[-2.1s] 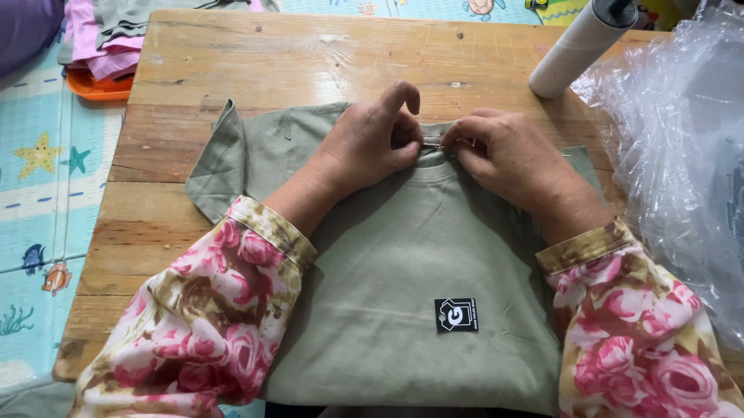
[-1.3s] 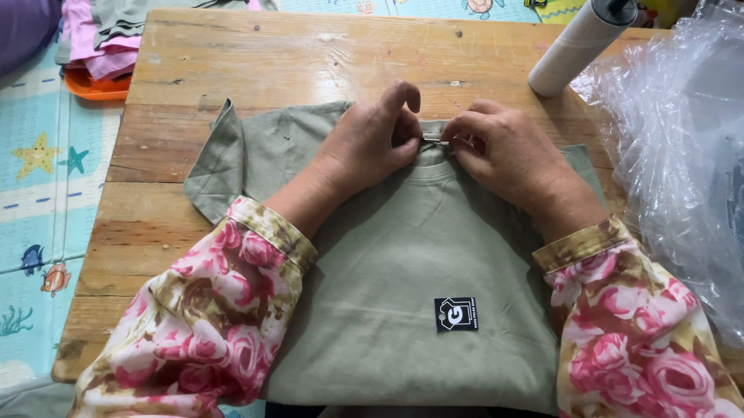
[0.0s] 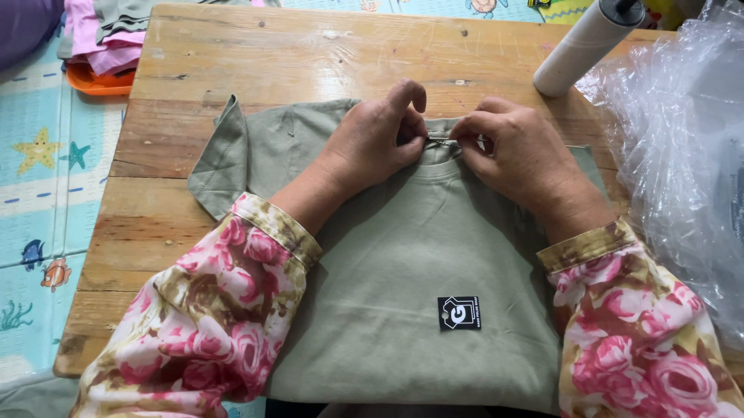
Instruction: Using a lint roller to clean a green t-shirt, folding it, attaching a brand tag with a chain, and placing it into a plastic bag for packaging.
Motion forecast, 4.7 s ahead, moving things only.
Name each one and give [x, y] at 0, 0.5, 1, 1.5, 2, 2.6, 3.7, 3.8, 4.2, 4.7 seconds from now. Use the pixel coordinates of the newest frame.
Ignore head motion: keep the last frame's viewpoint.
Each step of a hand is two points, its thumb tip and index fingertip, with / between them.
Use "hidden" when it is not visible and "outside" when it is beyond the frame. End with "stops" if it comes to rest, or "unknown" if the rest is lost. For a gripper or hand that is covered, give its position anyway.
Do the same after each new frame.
black-and-white tag cord: [439, 143] [440, 143] [437, 142] [451, 144] [451, 142] [441, 142] outside outside hidden hidden
thin wooden toothpick: [444, 140] [444, 140] [446, 141] [470, 130] [457, 135] [443, 141] outside outside outside outside
left hand: [419, 144]/[424, 111] [420, 145]/[423, 113] [420, 146]/[421, 114] [420, 145]/[421, 113] [413, 142]/[421, 111] [421, 145]/[421, 112] [698, 187]/[715, 161] outside [702, 228]/outside outside
right hand: [461, 142]/[456, 139] [459, 144]/[454, 140] [450, 147]/[451, 136] [477, 136]/[457, 125] [476, 137]/[448, 109] [459, 143]/[448, 139] outside outside outside outside

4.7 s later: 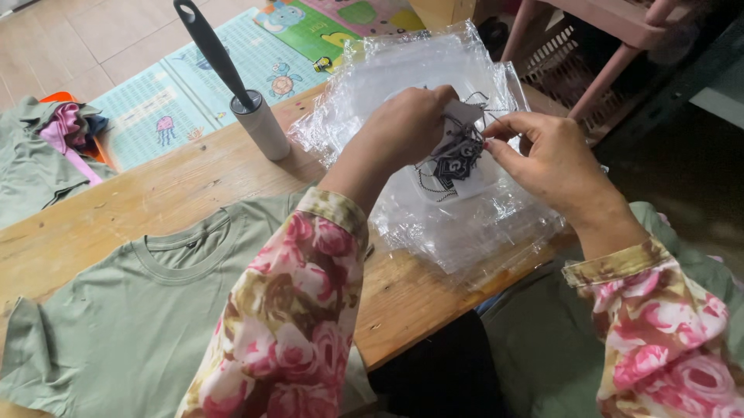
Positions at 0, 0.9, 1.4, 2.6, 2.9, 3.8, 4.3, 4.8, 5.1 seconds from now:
black-and-white tag cord: hidden hidden [483, 90] [479, 58] [490, 11] hidden hidden [224, 218] [199, 226]
thin wooden toothpick: [495, 118] hidden hidden hidden hidden hidden [196, 208] [208, 215] [188, 222]
tangled bunch of brand tags and cords: [456, 149] [449, 157] [458, 156] [471, 151] [464, 142] stops
left hand: [436, 119]/[449, 99] [447, 132]/[442, 117] [427, 143]/[438, 119] [458, 126]/[461, 130] [449, 129]/[453, 105] [179, 266]/[182, 246] [198, 243]/[197, 228] [203, 243]/[197, 232] [199, 241]/[189, 227]
right hand: [491, 142]/[484, 133] [450, 150]/[474, 155] [500, 78]/[500, 90] outside outside [318, 207]/[284, 190] [207, 223]/[207, 215] [219, 219]/[209, 212] [195, 219]/[184, 217]

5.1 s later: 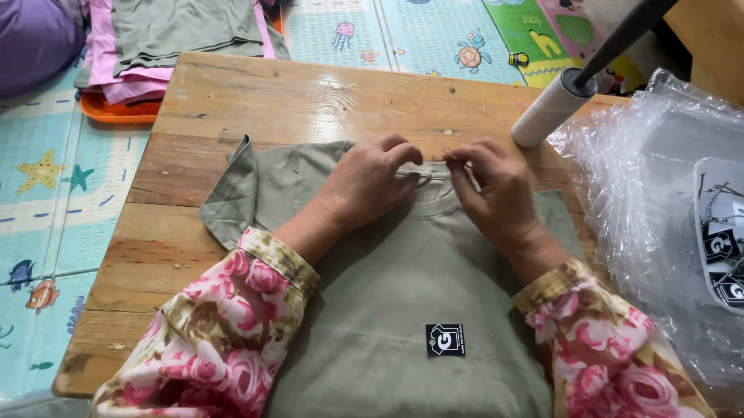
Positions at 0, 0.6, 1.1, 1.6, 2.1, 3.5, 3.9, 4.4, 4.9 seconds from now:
black-and-white tag cord: [448, 172] [486, 157] [479, 158] [471, 178] [471, 197] [439, 184] [454, 179] [490, 186] [443, 195]
thin wooden toothpick: [439, 161] [539, 111] [545, 117] [526, 150] [515, 134] [438, 174] [482, 160] [546, 140] [431, 189]
left hand: [416, 180]/[417, 162] [432, 179]/[442, 177] [410, 173]/[410, 173] [419, 185]/[411, 177] [413, 186]/[420, 182] [426, 182]/[418, 176] [441, 196]/[441, 152] [421, 203]/[434, 179] [408, 178]/[409, 169]
right hand: [446, 162]/[442, 155] [540, 116]/[542, 112] [551, 125]/[546, 117] [534, 166]/[528, 167] [510, 159]/[516, 150] [438, 188]/[437, 183] [464, 163]/[464, 154] [548, 153]/[543, 153] [432, 206]/[433, 191]

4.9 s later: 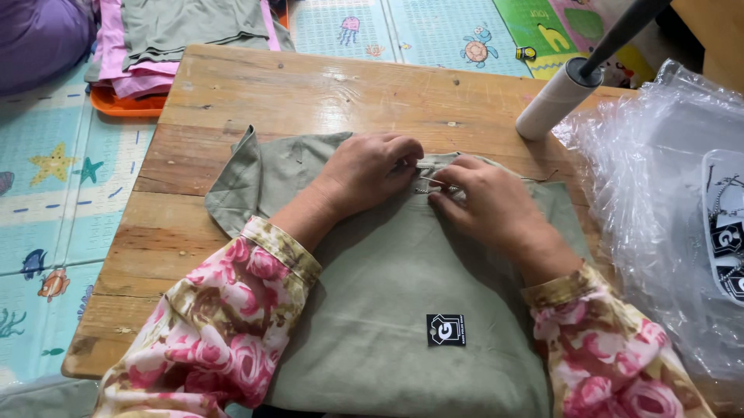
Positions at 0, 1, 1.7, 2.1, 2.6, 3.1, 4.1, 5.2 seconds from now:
black-and-white tag cord: [448, 188] [531, 175] stops
thin wooden toothpick: [435, 181] [434, 143] [441, 144] [441, 145] [441, 146] [441, 146] [434, 161] [435, 161]
left hand: [413, 171]/[414, 161] [414, 170]/[417, 159] [418, 173]/[425, 150] [418, 173]/[424, 143] stops
right hand: [436, 199]/[437, 183] [438, 155]/[444, 153] [444, 157]/[444, 153] [445, 158]/[444, 154] [444, 159]/[445, 155] [444, 158]/[446, 154] [433, 171]/[438, 169] [434, 171]/[436, 167]

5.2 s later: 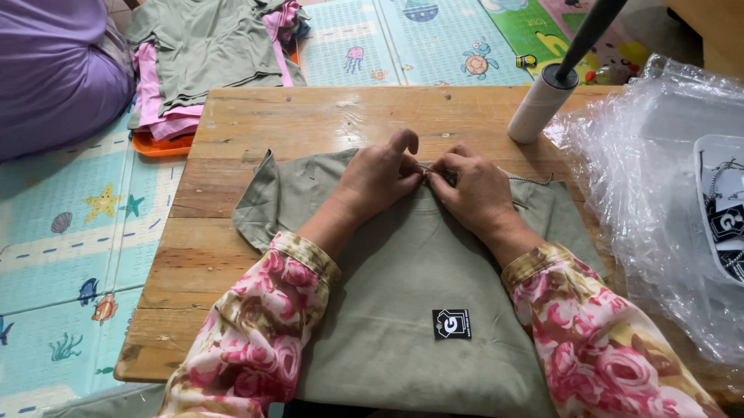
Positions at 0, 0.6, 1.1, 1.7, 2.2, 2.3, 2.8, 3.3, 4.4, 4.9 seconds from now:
black-and-white tag cord: [523, 179] [539, 180] [538, 177] [534, 178] [534, 180] [533, 180] [532, 180] [531, 179] [531, 179] [521, 179]
right hand: [430, 177]/[432, 174] [454, 176]/[440, 162] [448, 182]/[439, 175] [447, 181]/[441, 180] [445, 181]/[440, 182] [444, 181]/[440, 180] [446, 181]/[442, 179] [444, 178]/[444, 176] [437, 172]/[437, 161] [432, 174]/[434, 167]

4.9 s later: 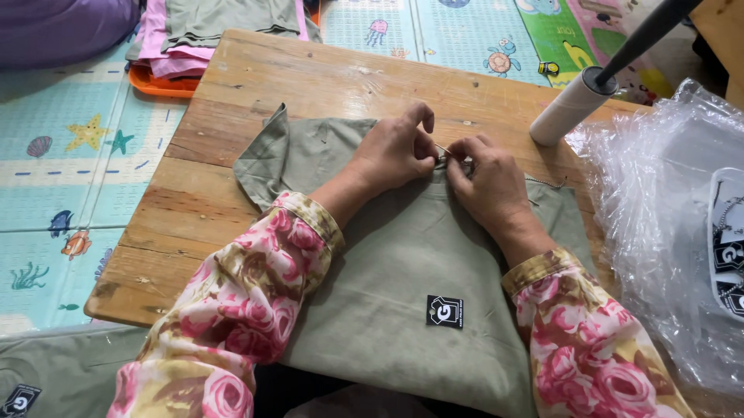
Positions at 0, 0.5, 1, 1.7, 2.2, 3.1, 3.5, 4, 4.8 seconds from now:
black-and-white tag cord: [537, 180] [537, 178] [536, 180] [552, 182] [552, 182] [551, 182] [547, 182] [450, 165] [448, 165]
thin wooden toothpick: [445, 150] [442, 150] [440, 152] [457, 165] [455, 164] [447, 164] [447, 164] [454, 165] [454, 163]
right hand: [447, 160]/[450, 153] [448, 161]/[449, 155] [446, 162]/[446, 156] [463, 170]/[458, 160] [462, 173]/[457, 167] [459, 171]/[452, 165] [456, 170]/[449, 164] [462, 171]/[461, 166] [462, 171]/[461, 167]

